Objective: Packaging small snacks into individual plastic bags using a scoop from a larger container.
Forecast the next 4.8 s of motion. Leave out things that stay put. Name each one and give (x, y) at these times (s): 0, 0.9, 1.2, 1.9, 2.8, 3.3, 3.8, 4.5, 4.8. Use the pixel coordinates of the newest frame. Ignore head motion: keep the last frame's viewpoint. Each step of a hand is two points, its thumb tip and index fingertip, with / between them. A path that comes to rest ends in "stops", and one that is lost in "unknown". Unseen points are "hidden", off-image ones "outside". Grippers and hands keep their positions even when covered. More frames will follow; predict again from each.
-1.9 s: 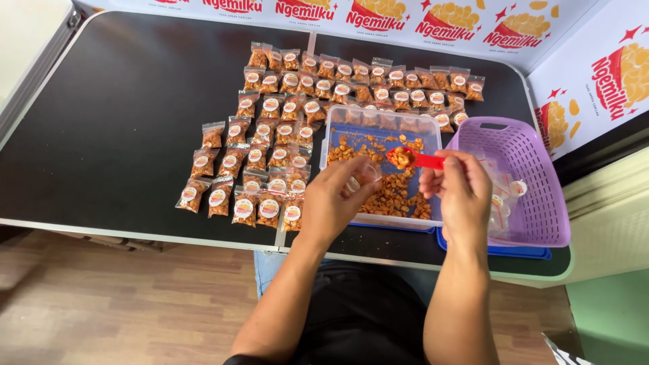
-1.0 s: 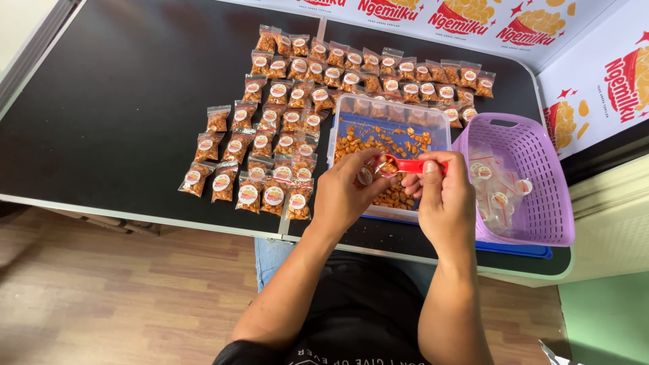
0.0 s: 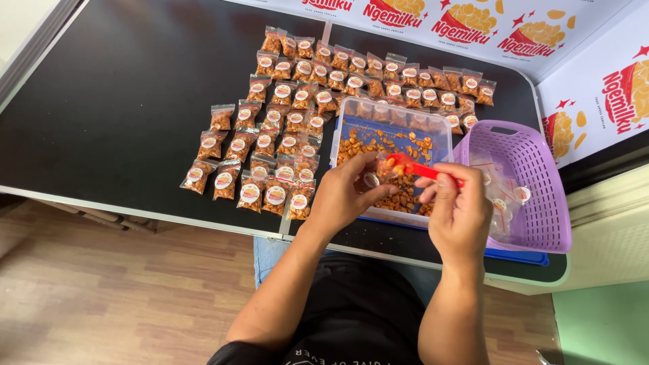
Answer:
red plastic scoop: (418, 168) (423, 167) (415, 170) (401, 189) stops
small labelled zip bag: (376, 175) (377, 176) (379, 176) (375, 173) (382, 193) (382, 198) (378, 199) (387, 187) (337, 144)
left hand: (394, 191)/(378, 156) (394, 189)/(381, 158) (395, 190)/(382, 160) (391, 173)/(384, 163) (388, 178)/(389, 171) (381, 183)/(383, 177) (381, 188)/(379, 180) (393, 193)/(383, 170) (340, 155)/(336, 143)
right hand: (445, 175)/(436, 169) (455, 173)/(444, 168) (444, 173)/(432, 171) (413, 168)/(412, 155) (399, 176)/(393, 179) (394, 182)/(391, 184) (388, 185)/(389, 186) (402, 174)/(399, 176) (420, 181)/(418, 158)

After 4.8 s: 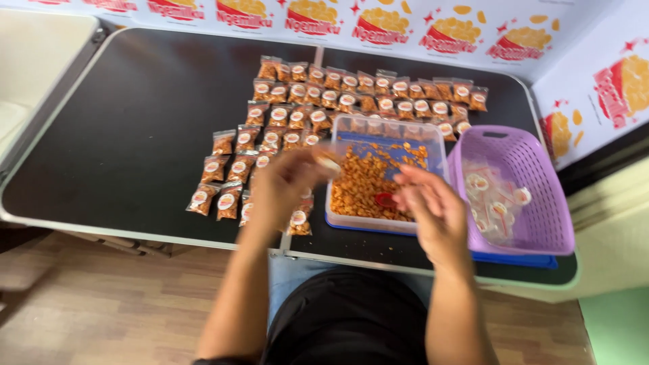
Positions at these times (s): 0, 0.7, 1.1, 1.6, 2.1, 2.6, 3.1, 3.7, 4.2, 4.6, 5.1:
small labelled zip bag: (326, 161) (233, 115) stops
small labelled zip bag: hidden hidden hidden (493, 169) (482, 168) (388, 175) (380, 180) (384, 180) (386, 185) (390, 178) (378, 171)
left hand: (328, 171)/(325, 160) (234, 115)/(225, 120) (239, 104)/(244, 121) (313, 167)/(325, 180) (425, 189)/(422, 166) (392, 198)/(388, 193) (392, 196)/(391, 189) (397, 200)/(395, 196) (400, 201)/(394, 195) (398, 201)/(396, 193) (394, 191)/(387, 189)
right hand: (405, 191)/(404, 169) (484, 202)/(478, 192) (569, 176)/(535, 183) (490, 175)/(499, 171) (477, 182)/(473, 170) (399, 201)/(410, 189) (390, 196)/(394, 184) (409, 191)/(407, 185) (411, 192)/(401, 187) (413, 195)/(406, 187) (398, 205)/(396, 186)

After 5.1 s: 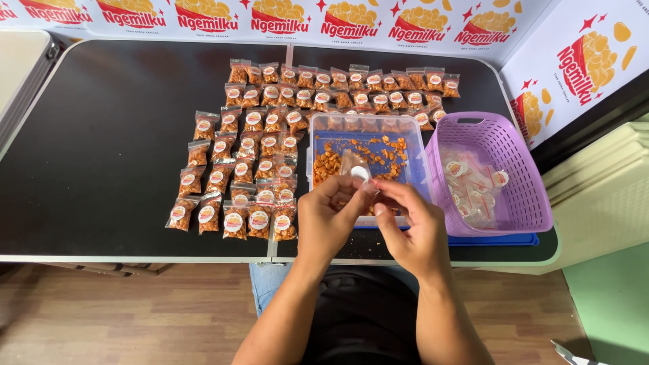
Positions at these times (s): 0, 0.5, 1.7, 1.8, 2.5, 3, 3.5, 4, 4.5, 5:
small labelled zip bag: (356, 170) (351, 187) hidden hidden hidden (354, 183) (371, 184) (363, 184) (368, 204) (359, 198)
left hand: (374, 189)/(367, 187) (378, 196)/(368, 195) (374, 203)/(372, 173) (370, 202)/(368, 168) (318, 178)/(319, 164) (348, 186)/(342, 182) (378, 203)/(365, 183) (366, 195)/(363, 192) (374, 214)/(377, 180) (368, 208)/(366, 177)
right hand: (379, 203)/(375, 184) (377, 198)/(367, 198) (368, 196)/(364, 199) (370, 192)/(365, 194) (343, 191)/(334, 181) (369, 177)/(377, 161) (374, 185)/(370, 188) (368, 194)/(365, 192) (373, 198)/(371, 195) (377, 210)/(359, 200)

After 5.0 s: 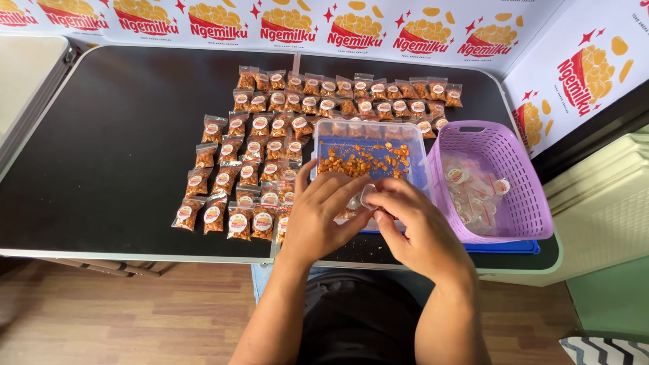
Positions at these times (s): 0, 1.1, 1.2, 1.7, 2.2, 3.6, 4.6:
red plastic scoop: (371, 195) (371, 195) (371, 195) (371, 195) (371, 195) (352, 177) (363, 164)
small labelled zip bag: (362, 199) (366, 198) (366, 194) (355, 204) (351, 202) (327, 166) (345, 163)
left hand: (371, 209)/(369, 178) (350, 200)/(348, 170) (357, 209)/(350, 157) (372, 210)/(372, 185) (366, 220)/(361, 189) (342, 175)/(325, 151) (357, 167)/(341, 145)
right hand: (380, 211)/(362, 200) (382, 202)/(372, 208) (383, 200)/(370, 202) (379, 216)/(368, 205) (389, 196)/(377, 186) (350, 170)/(346, 177) (370, 159)/(362, 164)

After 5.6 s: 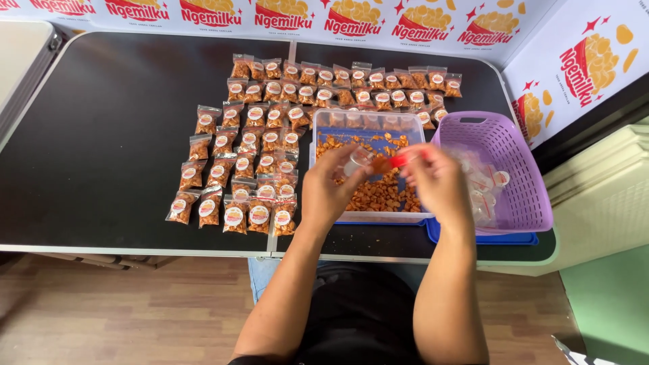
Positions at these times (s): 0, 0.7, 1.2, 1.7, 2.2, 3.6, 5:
red plastic scoop: (394, 161) (351, 192) (359, 184) (377, 178) (402, 154) (383, 168) (369, 150)
small labelled zip bag: (356, 163) (348, 154) (344, 154) (347, 154) (361, 169) (360, 177) (347, 157)
left hand: (373, 171)/(357, 146) (360, 161)/(342, 141) (356, 160)/(338, 143) (359, 162)/(340, 143) (374, 181)/(362, 154) (379, 188)/(371, 158) (365, 166)/(347, 144)
right hand: (414, 155)/(404, 152) (353, 180)/(350, 195) (364, 177)/(360, 184) (389, 165)/(382, 171) (426, 144)/(412, 145) (399, 160)/(386, 161) (387, 152)/(375, 147)

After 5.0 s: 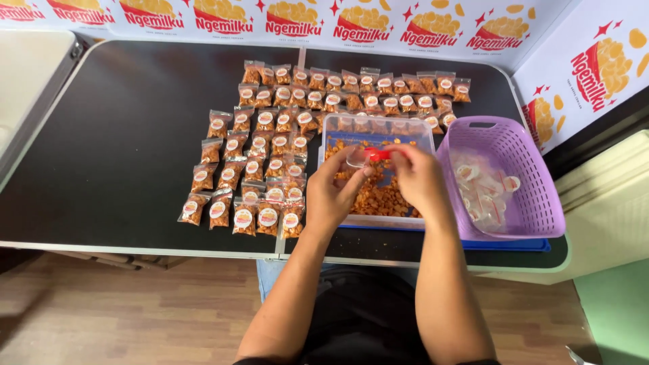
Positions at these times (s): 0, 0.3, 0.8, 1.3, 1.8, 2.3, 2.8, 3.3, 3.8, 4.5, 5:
red plastic scoop: (376, 154) (375, 165) (372, 182) (370, 181) (356, 194) (370, 178) (389, 188) (386, 190) (393, 177) (397, 180) (394, 183)
right hand: (395, 157)/(383, 151) (363, 168)/(353, 169) (376, 174)/(378, 176) (373, 175)/(372, 182) (354, 179)/(360, 203) (372, 165)/(372, 191) (400, 173)/(396, 184) (395, 173)/(391, 191) (402, 167)/(395, 175) (406, 167)/(403, 173) (403, 170)/(398, 182)

